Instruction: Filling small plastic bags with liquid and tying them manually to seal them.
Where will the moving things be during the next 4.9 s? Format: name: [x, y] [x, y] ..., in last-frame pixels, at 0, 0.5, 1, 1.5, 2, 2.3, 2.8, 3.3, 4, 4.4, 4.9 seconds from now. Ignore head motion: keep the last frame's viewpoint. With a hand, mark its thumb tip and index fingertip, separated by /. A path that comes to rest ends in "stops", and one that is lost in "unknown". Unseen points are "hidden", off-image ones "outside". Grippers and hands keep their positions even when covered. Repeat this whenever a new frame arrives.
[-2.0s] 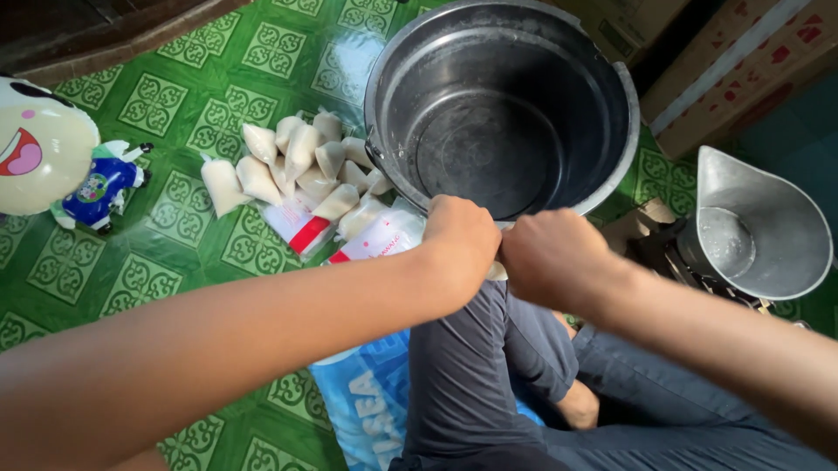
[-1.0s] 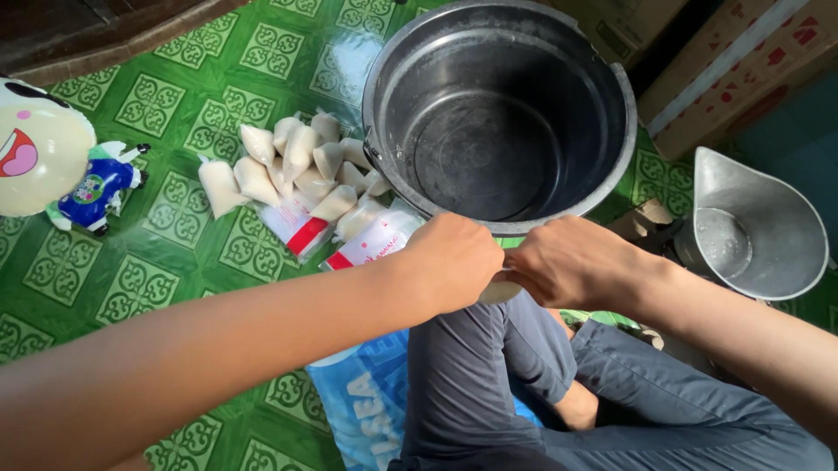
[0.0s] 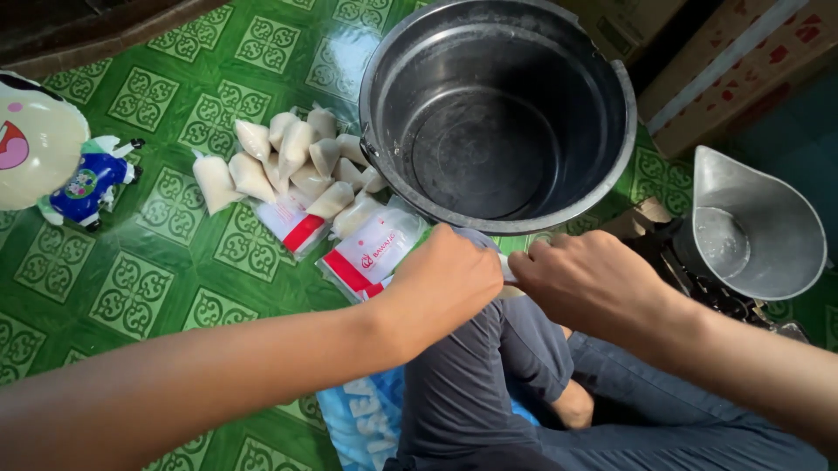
small filled plastic bag: [508, 283] [500, 279] [503, 297] [504, 299] [506, 303] [520, 314] [510, 322] [501, 303] [539, 291] [617, 305] [775, 335]
left hand: [466, 259]/[468, 284] [473, 244]/[463, 263] [475, 279]/[465, 282] [492, 272]/[472, 307] [500, 274]/[493, 319] [509, 286]/[510, 329] [498, 298]/[518, 335] [498, 298]/[513, 328] [525, 290]/[510, 314] [574, 297]/[555, 287] [722, 325]/[683, 318]
right hand: [536, 267]/[548, 274] [531, 251]/[544, 268] [530, 274]/[558, 293] [537, 292]/[534, 303] [523, 275]/[555, 302] [522, 289]/[563, 309] [509, 293]/[546, 325] [512, 292]/[529, 329] [547, 308]/[531, 308] [587, 317]/[603, 324] [667, 379]/[666, 397]

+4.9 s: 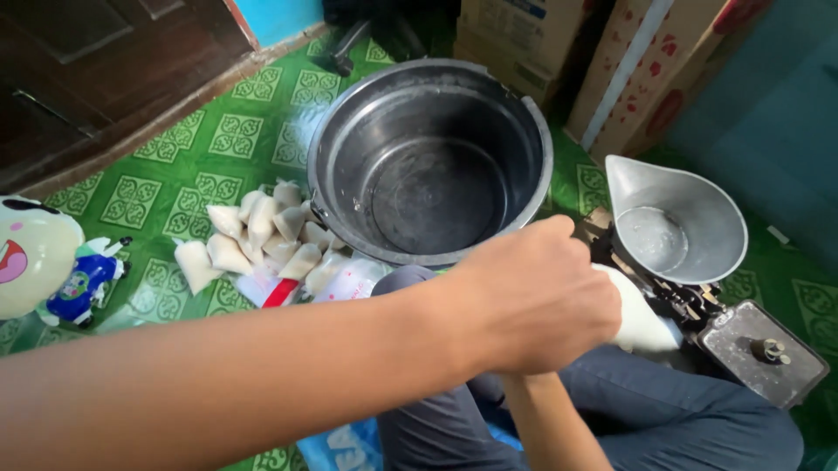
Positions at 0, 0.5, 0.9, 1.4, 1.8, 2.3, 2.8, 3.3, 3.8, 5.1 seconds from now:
small filled plastic bag: [635, 314] [554, 415] [494, 357] [487, 360] [483, 328] [470, 234] [497, 369] [430, 300] [427, 292] [415, 303]
left hand: [589, 313]/[563, 314] [523, 387]/[504, 373] [465, 340]/[436, 343] [481, 343]/[465, 369] [465, 314]/[464, 341] [479, 312]/[470, 283] [448, 339]/[427, 338] [417, 290]/[407, 310] [409, 277]/[424, 304] [421, 290]/[416, 290]
right hand: [568, 372]/[572, 388] [531, 337]/[538, 339] [519, 298]/[491, 297] [528, 320]/[536, 321] [502, 319]/[524, 336] [477, 301]/[482, 325] [465, 291]/[466, 295] [449, 285]/[467, 299] [453, 268]/[468, 292] [427, 291]/[430, 288]

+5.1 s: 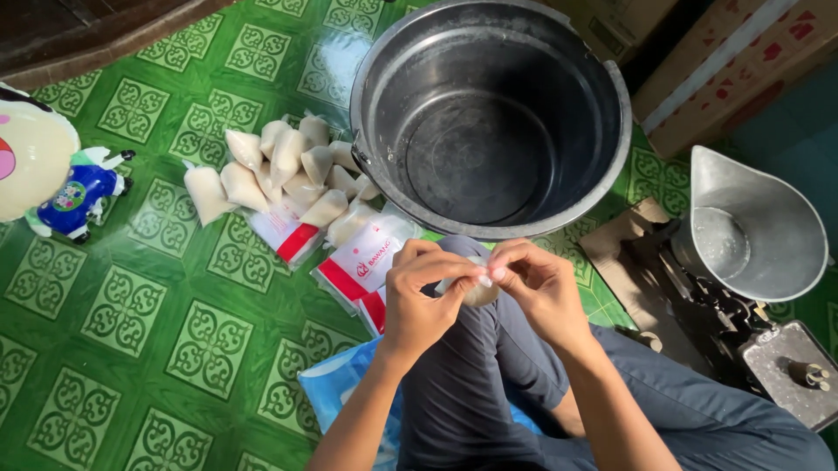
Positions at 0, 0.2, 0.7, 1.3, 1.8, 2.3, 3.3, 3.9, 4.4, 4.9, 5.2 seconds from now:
left hand: [486, 274]/[483, 274] [487, 277]/[482, 277] [483, 278]/[482, 267] [482, 278]/[489, 258] [489, 283]/[486, 272] [487, 298]/[495, 270] [466, 283]/[450, 268] [476, 276]/[462, 283] [460, 267]/[455, 287] [470, 292]/[450, 275] [473, 292]/[475, 269]
right hand: [485, 272]/[489, 269] [486, 268]/[487, 261] [493, 276]/[481, 274] [487, 282]/[486, 290] [493, 288]/[490, 298] [489, 302]/[494, 304] [491, 281]/[486, 291] [482, 296]/[493, 291] [481, 282]/[484, 290] stops

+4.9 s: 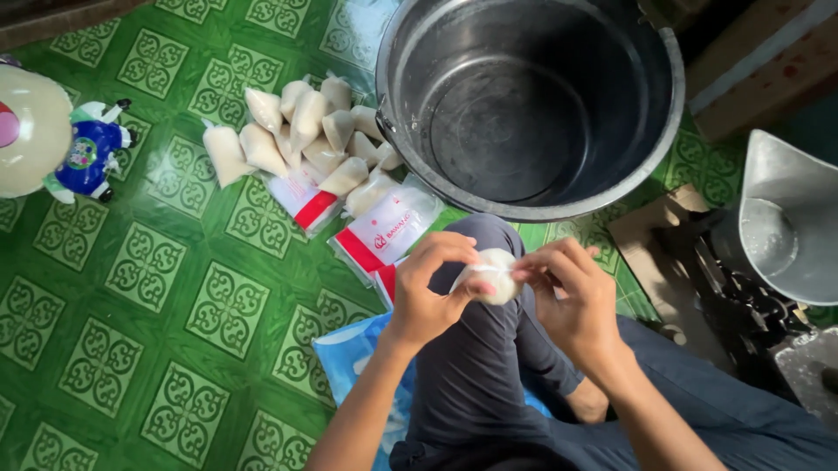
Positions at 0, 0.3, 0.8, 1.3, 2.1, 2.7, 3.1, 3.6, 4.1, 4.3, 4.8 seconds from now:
left hand: [497, 282]/[476, 262] [499, 281]/[504, 257] [490, 273]/[493, 276] [508, 256]/[508, 267] [513, 255]/[516, 235] [517, 257]/[507, 212] [502, 256]/[489, 187] [496, 269]/[483, 189] [494, 261]/[486, 222] [505, 272]/[500, 242] [500, 259]/[502, 264]
right hand: [515, 262]/[515, 268] [510, 268]/[512, 274] [521, 252]/[517, 276] [522, 248]/[527, 254] [506, 258]/[511, 244] [501, 268]/[504, 251] [508, 256]/[505, 256] [521, 246]/[503, 263] [506, 262]/[514, 274] [510, 263]/[515, 274] [502, 273]/[510, 279]

